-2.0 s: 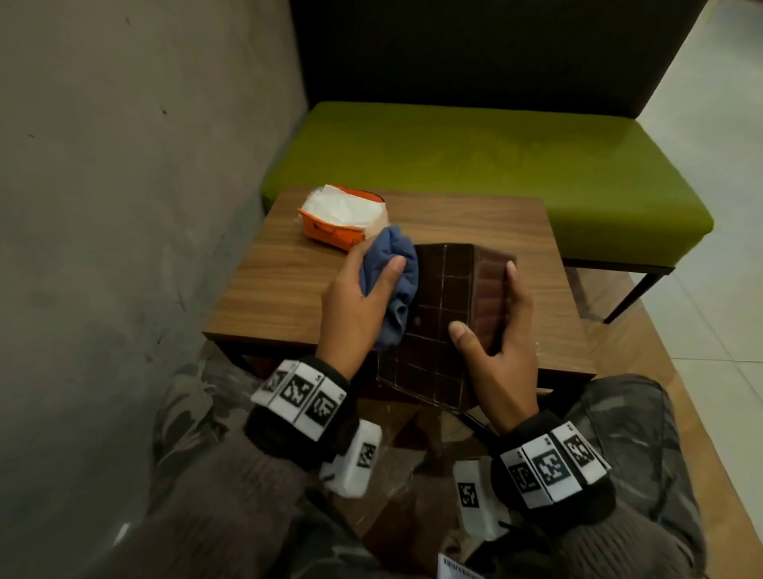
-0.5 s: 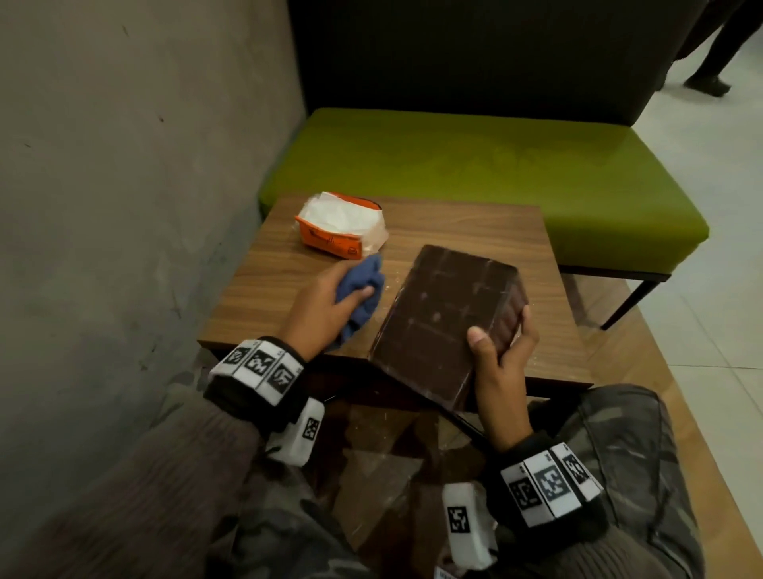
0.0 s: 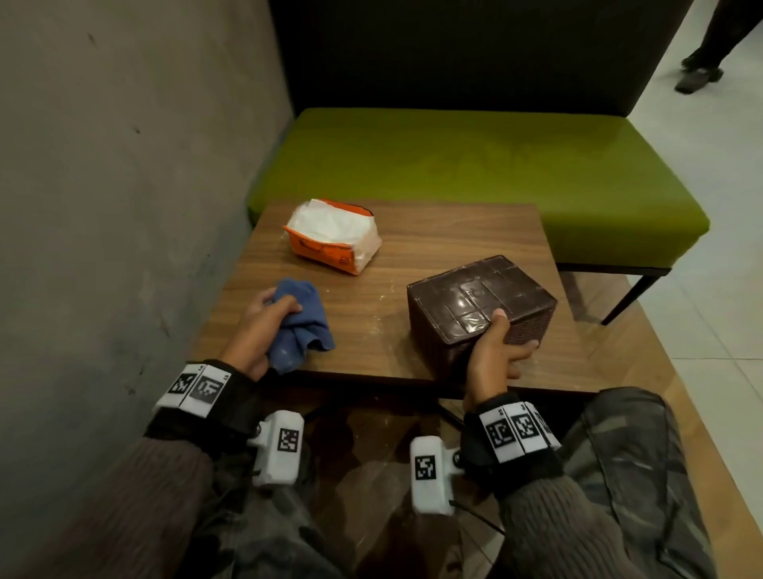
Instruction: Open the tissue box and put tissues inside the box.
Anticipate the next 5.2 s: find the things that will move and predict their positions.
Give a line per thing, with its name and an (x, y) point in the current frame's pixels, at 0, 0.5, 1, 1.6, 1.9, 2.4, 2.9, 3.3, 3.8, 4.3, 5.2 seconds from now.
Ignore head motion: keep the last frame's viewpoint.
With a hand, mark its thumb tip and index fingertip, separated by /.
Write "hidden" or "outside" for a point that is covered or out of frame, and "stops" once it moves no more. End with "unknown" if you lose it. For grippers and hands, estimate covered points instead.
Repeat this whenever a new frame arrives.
blue cloth: (299, 324) (327, 320) (323, 353) (285, 337) (295, 333) (354, 373) (287, 376) (281, 274) (302, 333) (317, 321) (302, 305)
brown tissue box: (479, 325) (480, 312) (480, 312) (480, 312) (480, 312) (480, 312) (480, 312) (480, 312) (480, 312) (448, 310) (450, 346)
brown tissue box lid: (479, 298) (479, 294) (479, 294) (479, 294) (479, 294) (479, 294) (479, 294) (479, 294) (479, 294) (472, 281) (449, 306)
left hand: (298, 303)/(295, 294) (339, 339)/(342, 277) (334, 315)/(348, 289) (282, 251)/(288, 229) (217, 216)/(208, 217) (386, 409)/(380, 327) (263, 306)/(272, 298) (221, 240)/(229, 223) (256, 360)/(262, 351) (345, 345)/(350, 304) (411, 357)/(404, 270)
right hand: (501, 312)/(535, 344) (351, 298)/(366, 283) (336, 322)/(342, 306) (333, 330)/(347, 301) (392, 343)/(406, 351) (375, 323)/(362, 305) (378, 338)/(384, 325) (348, 250)/(343, 233) (365, 351)/(358, 347) (396, 312)/(401, 257) (486, 362)/(473, 294)

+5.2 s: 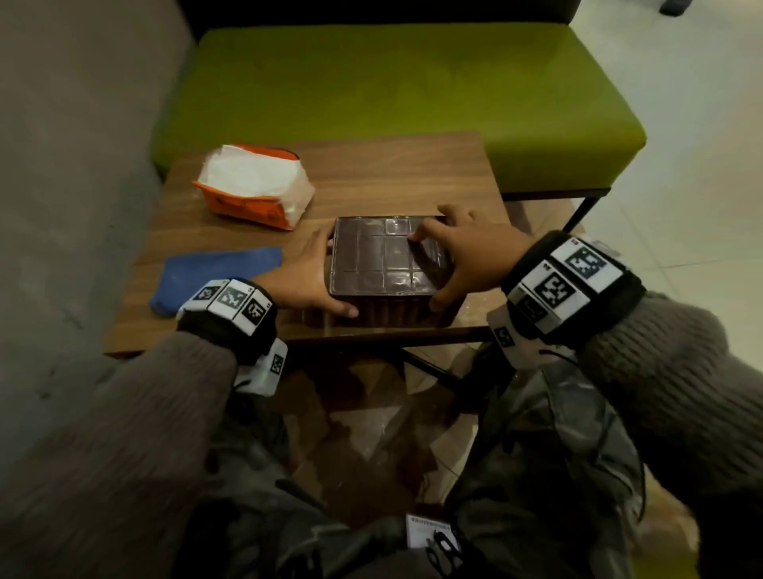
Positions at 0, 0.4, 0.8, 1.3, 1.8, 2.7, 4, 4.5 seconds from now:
brown tissue box: (393, 298) (396, 302) (394, 257) (395, 270) (407, 259) (406, 246) (411, 214) (411, 214)
brown tissue box lid: (389, 255) (383, 245) (392, 180) (326, 101) (390, 182) stops
stack of white tissues: (250, 173) (250, 173) (250, 173) (250, 173) (250, 173) (264, 178) (228, 113) (356, 247)
left hand: (356, 314)/(339, 219) (361, 314)/(345, 223) (329, 185)/(305, 119) (275, 100)/(267, 124) (354, 190)/(349, 199) (255, 205)/(262, 180) (199, 98)/(205, 89) (307, 184)/(359, 196)
right hand: (433, 310)/(415, 237) (424, 288)/(403, 214) (430, 208)/(389, 179) (434, 269)/(452, 241) (453, 253)/(455, 225) (452, 238)/(453, 223) (435, 198)/(449, 176) (365, 218)/(360, 217)

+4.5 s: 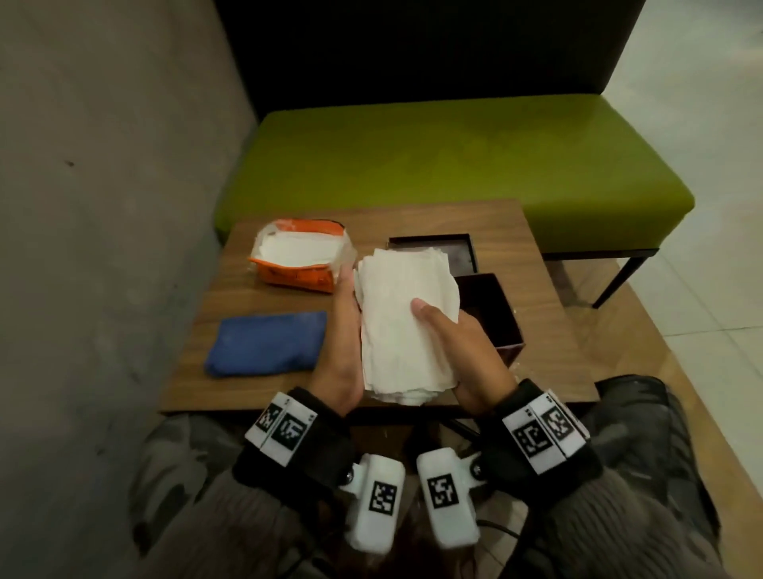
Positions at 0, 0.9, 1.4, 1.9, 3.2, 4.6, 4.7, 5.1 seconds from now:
stack of white tissues: (405, 322) (410, 353) (431, 328) (449, 281) (436, 317) (434, 311) stops
stack of white tissues: (300, 248) (300, 248) (300, 248) (300, 248) (300, 248) (325, 239) stops
left hand: (363, 265)/(409, 275) (417, 337)/(411, 289) (386, 320)/(400, 307) (400, 265)/(400, 249) (310, 247)/(317, 246) (311, 253)/(312, 247) (315, 258)/(319, 246) (318, 256)/(317, 249)
right hand: (415, 296)/(409, 293) (437, 286)/(430, 280) (464, 305)/(457, 288) (479, 269)/(479, 245) (410, 339)/(420, 336) (407, 349)/(416, 332) stops

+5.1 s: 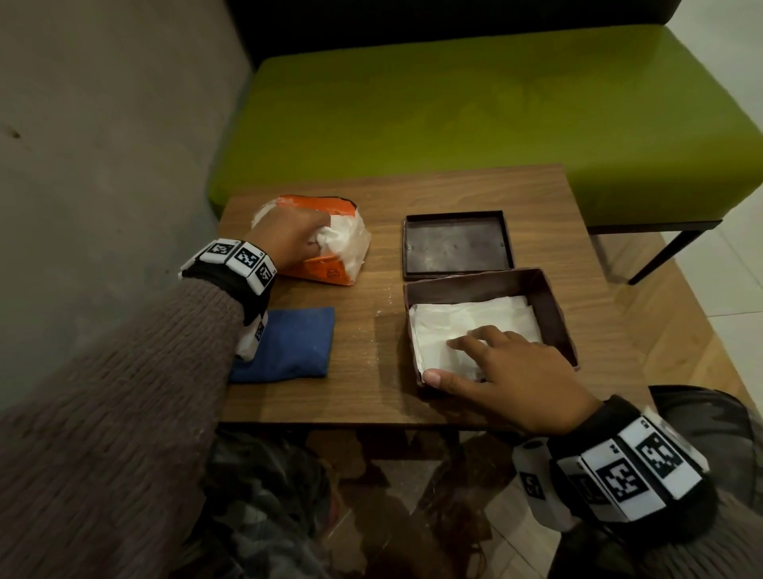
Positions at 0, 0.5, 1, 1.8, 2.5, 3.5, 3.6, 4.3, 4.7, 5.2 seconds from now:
stack of white tissues: (469, 331) (471, 334) (568, 415) (568, 415) (568, 415) (568, 415) hidden hidden hidden hidden
stack of white tissues: (333, 234) (284, 187) (303, 266) (439, 395) (413, 397) (465, 420) (462, 416) (455, 344) (487, 301) (487, 329)
left hand: (323, 242)/(321, 233) (272, 177)/(264, 157) (299, 220)/(297, 223) (399, 344)/(393, 320) (359, 323)/(402, 327) (498, 404)/(461, 317) (490, 414)/(459, 314) (423, 327)/(409, 299) (417, 293)/(413, 255) (446, 329)/(430, 294)
right hand: (431, 377)/(441, 339) (431, 379)/(443, 336) (382, 329)/(431, 238) (478, 336)/(474, 310) (410, 393)/(440, 283) (447, 352)/(430, 335) (450, 353)/(436, 328) (490, 296)/(482, 277) (538, 290)/(528, 262) (531, 344)/(543, 268)

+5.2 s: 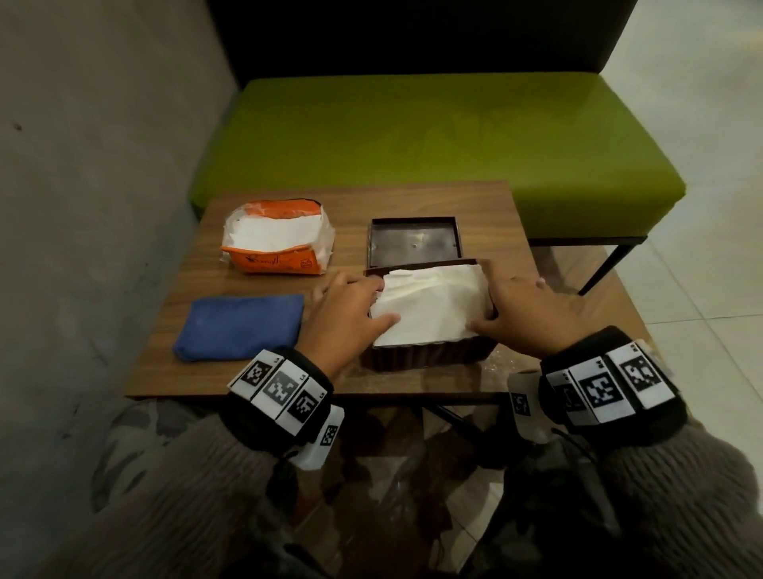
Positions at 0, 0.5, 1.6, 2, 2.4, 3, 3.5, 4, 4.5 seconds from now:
stack of white tissues: (277, 233) (277, 233) (293, 235) (295, 239) (290, 235) (290, 230) (270, 200) (249, 207) (339, 292)
left hand: (397, 305)/(385, 277) (406, 308)/(397, 316) (279, 258)/(285, 238) (280, 258)/(286, 236) (270, 248)/(266, 251) (274, 241)/(278, 235) (261, 210)/(258, 212) (233, 195)/(251, 189) (272, 236)/(323, 242)
right hand: (467, 318)/(478, 256) (417, 313)/(426, 312) (257, 301)/(277, 286) (266, 297)/(286, 286) (268, 297)/(288, 286) (265, 300)/(282, 282) (266, 294)/(283, 277) (303, 194)/(299, 215) (356, 260)/(343, 259)

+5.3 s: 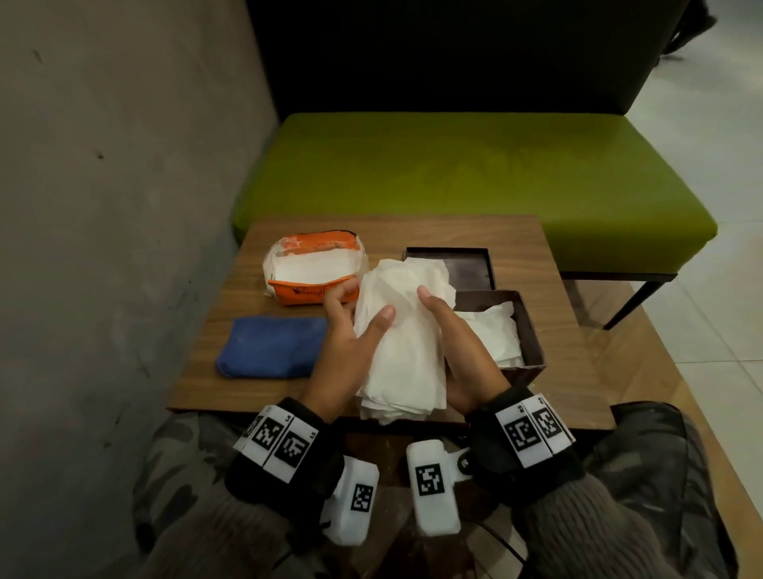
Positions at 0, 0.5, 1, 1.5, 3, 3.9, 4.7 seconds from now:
stack of white tissues: (403, 338) (401, 342) (414, 327) (415, 338) (457, 332) (467, 337) (467, 337)
stack of white tissues: (315, 265) (315, 265) (315, 265) (315, 265) (315, 265) (315, 265) (329, 253)
left hand: (388, 306)/(369, 282) (402, 321)/(386, 281) (379, 311)/(378, 288) (395, 303)/(376, 296) (443, 342)/(423, 352) (311, 290)/(317, 261) (324, 286)/(329, 255)
right hand: (416, 292)/(390, 298) (403, 277)/(381, 286) (423, 312)/(423, 293) (425, 326)/(425, 305) (447, 348)/(459, 342) (315, 326)/(336, 299) (308, 323)/(327, 305)

